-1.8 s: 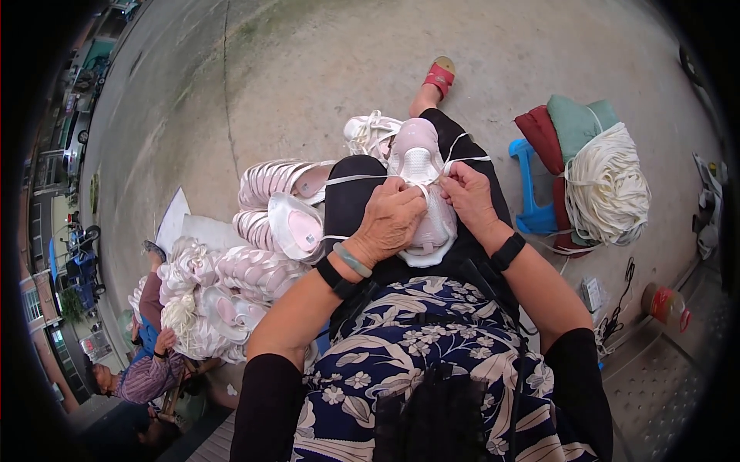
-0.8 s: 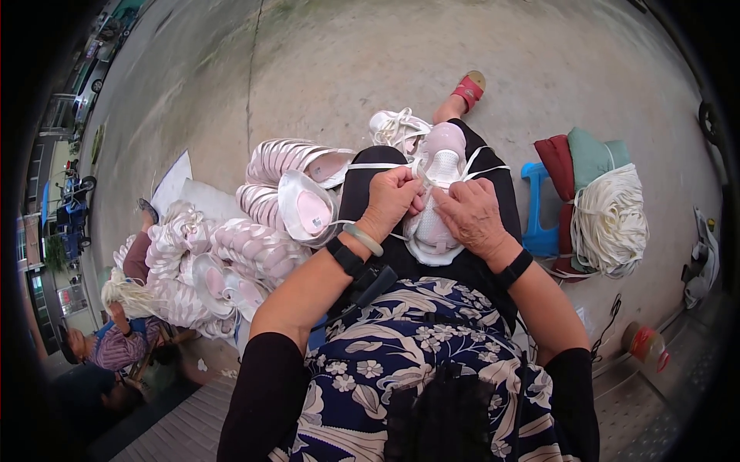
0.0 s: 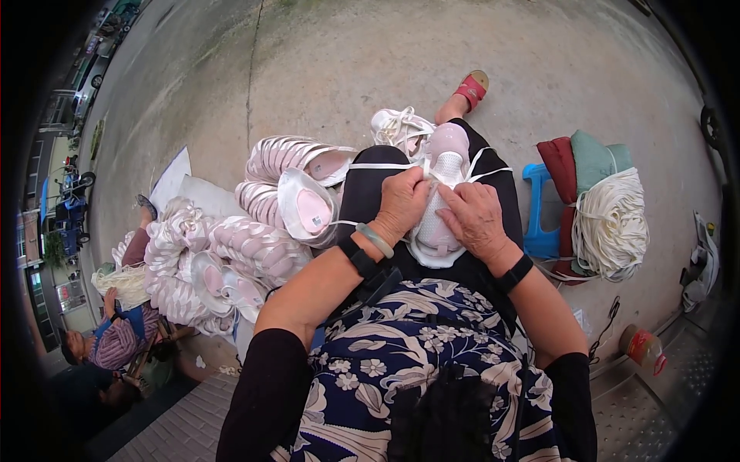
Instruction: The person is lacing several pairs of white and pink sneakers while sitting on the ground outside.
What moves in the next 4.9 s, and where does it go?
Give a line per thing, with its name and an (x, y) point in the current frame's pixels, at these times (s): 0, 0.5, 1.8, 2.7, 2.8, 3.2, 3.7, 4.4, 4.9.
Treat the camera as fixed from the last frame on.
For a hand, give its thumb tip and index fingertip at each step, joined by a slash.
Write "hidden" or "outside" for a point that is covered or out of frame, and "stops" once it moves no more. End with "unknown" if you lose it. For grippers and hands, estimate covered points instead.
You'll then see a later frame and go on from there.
left hand: (428, 180)/(424, 181) (436, 202)/(436, 171) (422, 197)/(425, 189) (419, 193)/(412, 176) (420, 193)/(414, 174) (432, 187)/(428, 170) (423, 177)/(418, 173) (428, 193)/(433, 181) (436, 186)/(425, 172)
right hand: (443, 215)/(442, 188) (450, 202)/(447, 184) (436, 197)/(439, 183) (528, 284)/(534, 288) (542, 299)/(547, 303) (534, 272)/(540, 264) (467, 225)/(469, 219) (519, 324)/(521, 321) (455, 206)/(461, 184)

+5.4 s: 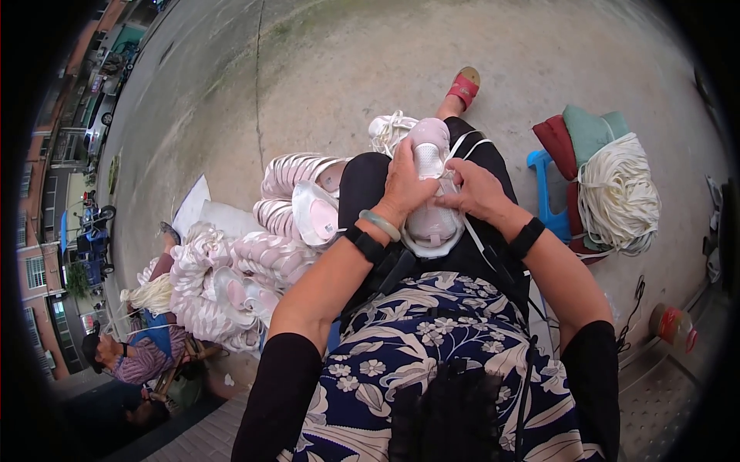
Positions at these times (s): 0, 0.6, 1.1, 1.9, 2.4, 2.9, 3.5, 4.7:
left hand: (431, 180)/(412, 139) (438, 188)/(418, 136) (445, 186)/(424, 135) (448, 188)/(445, 184) (371, 218)/(363, 220) (315, 230)/(308, 229) (379, 205)/(380, 206) (257, 243)/(259, 239)
right hand: (440, 200)/(449, 167) (442, 198)/(454, 167) (454, 193)/(459, 179) (454, 188)/(453, 187) (458, 194)/(467, 184) (464, 176)/(459, 173) (481, 170)/(479, 169) (563, 242)/(563, 237)

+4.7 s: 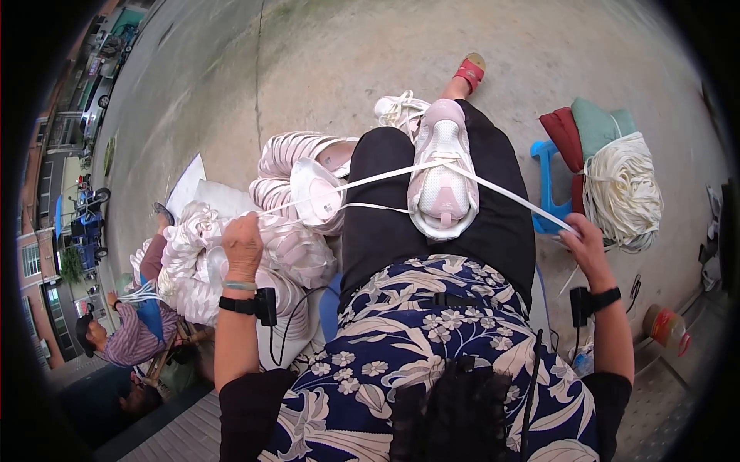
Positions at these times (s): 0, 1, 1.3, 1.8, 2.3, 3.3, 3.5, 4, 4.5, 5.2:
flat white shoelace: (441, 164) (427, 161) (431, 161) (459, 162) (446, 186) (458, 162) (455, 162) (445, 163) stops
left hand: (252, 221)/(255, 217) (176, 208)/(173, 201) (169, 214)/(168, 206) (86, 222)/(95, 210) (102, 231)/(113, 210) (141, 226)/(141, 219) (151, 227)/(151, 220) (202, 214)/(204, 222) (406, 184)/(400, 195) (420, 158)/(422, 166)
right hand: (567, 234)/(567, 228) (643, 286)/(644, 281) (638, 288)/(638, 289) (510, 190)/(506, 180) (443, 181)/(461, 195) (622, 226)/(620, 232) (652, 253)/(652, 245) (642, 252)/(638, 259) (477, 186)/(476, 192) (475, 160)/(475, 161)

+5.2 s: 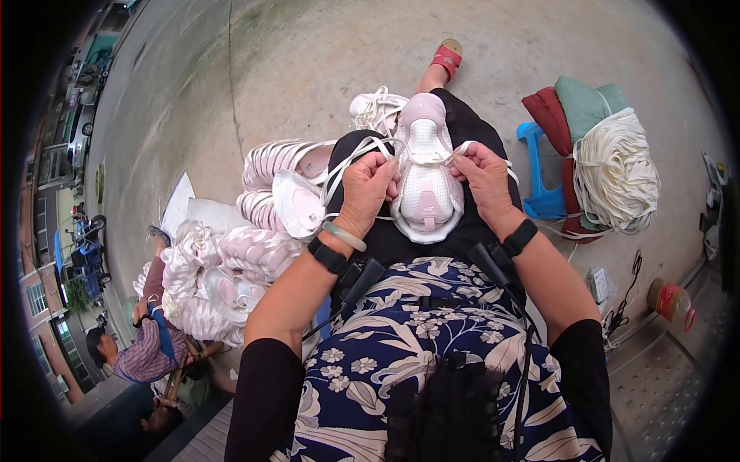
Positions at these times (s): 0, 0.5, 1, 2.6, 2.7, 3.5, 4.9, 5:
flat white shoelace: (425, 162) (425, 162) (426, 162) (410, 161) (410, 161) (413, 159) (421, 162) (422, 162)
left hand: (395, 162)/(398, 170) (396, 167)/(396, 176) (401, 163)/(397, 167) (403, 174)/(404, 172) (403, 175)/(404, 172) (405, 172)/(408, 164) (393, 156)/(396, 145) (396, 152)/(396, 146)
right hand: (455, 157)/(454, 157) (451, 166)/(455, 164) (457, 171)/(463, 170) (411, 175)/(416, 174) (412, 175)/(416, 174) (413, 166)/(417, 166) (460, 200)/(457, 188) (460, 199)/(458, 189)

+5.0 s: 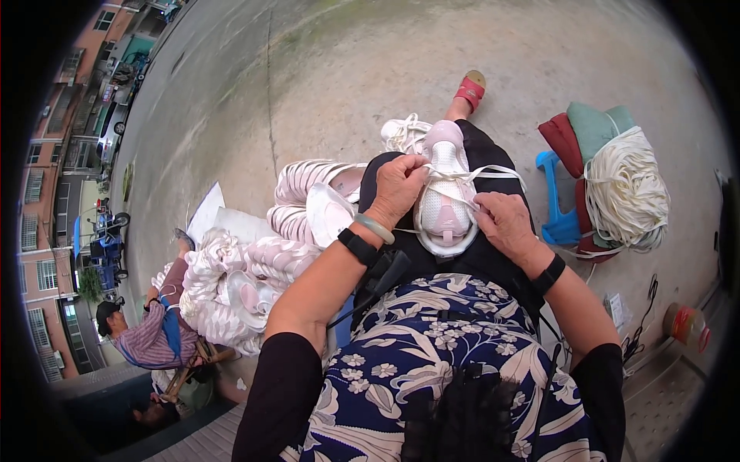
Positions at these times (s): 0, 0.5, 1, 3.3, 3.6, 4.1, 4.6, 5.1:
left hand: (423, 170)/(424, 165) (433, 186)/(421, 193) (435, 181)/(421, 183) (283, 247)/(281, 241) (421, 203)/(426, 180) (436, 206)/(444, 187) (436, 197)/(436, 181) (391, 193)/(386, 197)
right hand: (480, 214)/(478, 205) (475, 214)/(477, 209) (496, 212)/(500, 213) (467, 206)/(488, 172) (461, 184)/(464, 167) (454, 182)/(464, 179) (460, 179)/(474, 185) (464, 180)/(474, 184)

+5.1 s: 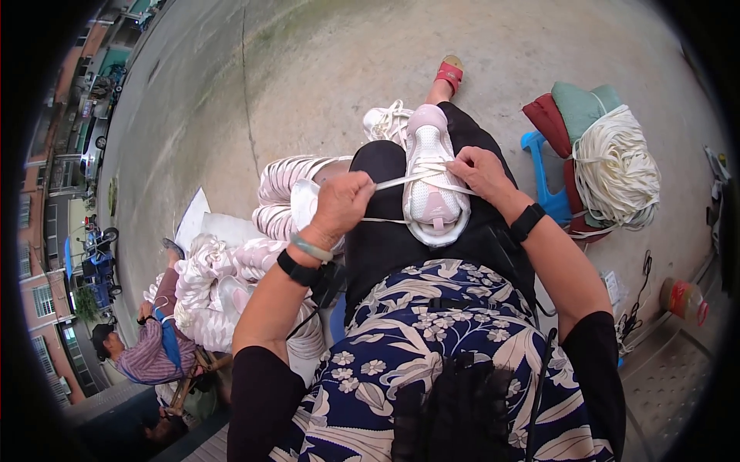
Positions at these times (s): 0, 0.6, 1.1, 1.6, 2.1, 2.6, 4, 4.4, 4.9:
left hand: (373, 187)/(368, 191) (377, 207)/(379, 199) (456, 262)/(442, 259) (361, 240)/(353, 242) (279, 232)/(277, 232) (240, 241)/(239, 241) (391, 200)/(390, 215) (390, 164)/(393, 177) (397, 179)/(401, 188)
right hand: (447, 167)/(458, 170) (471, 185)/(472, 184) (437, 183)/(436, 175) (500, 162)/(493, 155) (563, 178)/(563, 167) (623, 222)/(621, 215) (485, 198)/(479, 206) (467, 167)/(462, 169) (463, 168)/(461, 172)

